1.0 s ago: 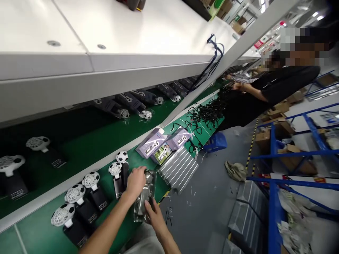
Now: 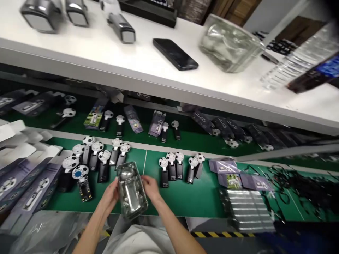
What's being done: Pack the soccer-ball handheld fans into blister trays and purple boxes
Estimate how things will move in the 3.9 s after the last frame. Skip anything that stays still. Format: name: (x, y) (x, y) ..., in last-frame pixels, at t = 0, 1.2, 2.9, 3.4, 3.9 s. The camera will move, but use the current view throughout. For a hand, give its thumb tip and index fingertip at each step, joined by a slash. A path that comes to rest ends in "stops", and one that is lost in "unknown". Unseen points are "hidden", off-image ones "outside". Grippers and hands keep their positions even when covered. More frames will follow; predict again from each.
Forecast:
stack of clear blister trays: (131, 190) (136, 174) (158, 156) stops
left hand: (120, 178)/(125, 182) (139, 170)/(134, 174) unknown

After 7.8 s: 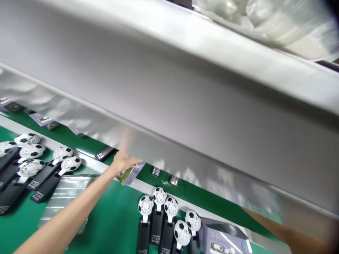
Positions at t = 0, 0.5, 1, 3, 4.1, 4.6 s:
purple fan box: hidden (126, 178) (165, 149) stops
purple fan box: (28, 108) (28, 108) (28, 108) (28, 108) (108, 131) (91, 168)

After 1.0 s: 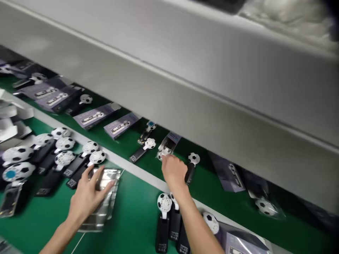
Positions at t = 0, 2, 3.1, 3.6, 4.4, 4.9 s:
purple fan box: (96, 116) (96, 116) (131, 128) (125, 165) (149, 150) (149, 150)
left hand: (111, 178)/(103, 167) (123, 150)/(120, 142) (140, 130)/(129, 121) (130, 159)/(138, 156) (120, 161)/(120, 152) (111, 183)/(110, 177)
right hand: (157, 160)/(161, 164) (132, 175)/(136, 185) (184, 173)/(173, 168) (193, 172)/(185, 165) (122, 189)/(124, 200) (131, 189)/(136, 196)

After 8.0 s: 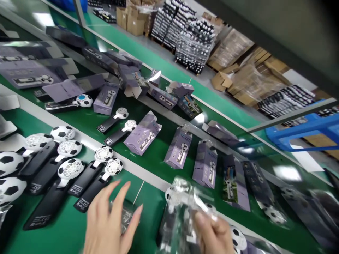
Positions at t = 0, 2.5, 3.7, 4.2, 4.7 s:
purple fan box: (71, 88) (71, 88) (71, 88) (71, 88) (137, 123)
clear blister tray: hidden hidden hidden (156, 210) (169, 159)
soccer-ball handheld fan: (113, 120) (113, 120) (113, 120) (113, 120) (169, 158)
left hand: (136, 200)/(129, 180) (132, 165)/(131, 154) (153, 178)/(151, 168) unknown
right hand: (196, 211)/(199, 236) (169, 156)/(164, 158) (182, 163)/(176, 167) (180, 200)/(178, 215) (177, 154)/(171, 153)

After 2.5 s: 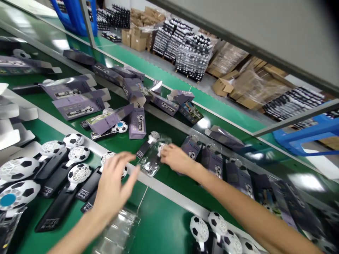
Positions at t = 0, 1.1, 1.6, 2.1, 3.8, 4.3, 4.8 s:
purple fan box: (110, 120) (110, 120) (110, 120) (141, 130) (193, 163) stops
purple fan box: (79, 106) (79, 106) (79, 106) (79, 106) (79, 106) (79, 106) (133, 138)
clear blister tray: hidden hidden (160, 216) (172, 165) hidden hidden hidden
clear blister tray: hidden hidden hidden hidden hidden (148, 149) (156, 147)
soccer-ball handheld fan: (148, 145) (148, 145) (148, 145) (172, 164) hidden hidden hidden
soccer-ball handheld fan: hidden hidden hidden hidden (146, 146) (146, 146) (158, 143)
left hand: (136, 170)/(135, 160) (156, 183)/(154, 174) unknown
right hand: (171, 162)/(167, 164) (185, 168)/(179, 173) (183, 205)/(182, 221) (180, 159)/(174, 159) unknown

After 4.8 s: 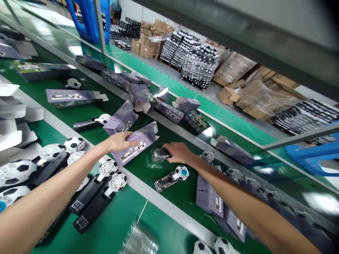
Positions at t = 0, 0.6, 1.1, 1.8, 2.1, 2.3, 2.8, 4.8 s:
purple fan box: (136, 145) (163, 153) (163, 158) (163, 158) (181, 159) (183, 162) (187, 169) (187, 169)
purple fan box: (121, 119) (121, 119) (121, 119) (121, 119) (121, 119) (121, 119) (167, 138) (242, 249)
clear blister tray: hidden hidden hidden (199, 182) (185, 182) (180, 182) (194, 200) (256, 198)
soccer-ball handheld fan: (172, 179) (179, 187) (179, 175) (179, 175) (179, 175) (186, 184) (204, 204) (281, 212)
left hand: (142, 142)/(134, 134) (158, 155)/(157, 152) (144, 244)/(142, 221) (160, 222)/(155, 200) (172, 176)/(177, 158) (173, 161)/(168, 147) (162, 152)/(146, 127) (209, 244)/(198, 193)
right hand: (170, 157)/(165, 146) (182, 186)/(181, 182) outside (209, 198)/(199, 196) (198, 182)/(189, 179) (193, 181)/(182, 174) (211, 207)/(207, 198) (263, 213)/(259, 199)

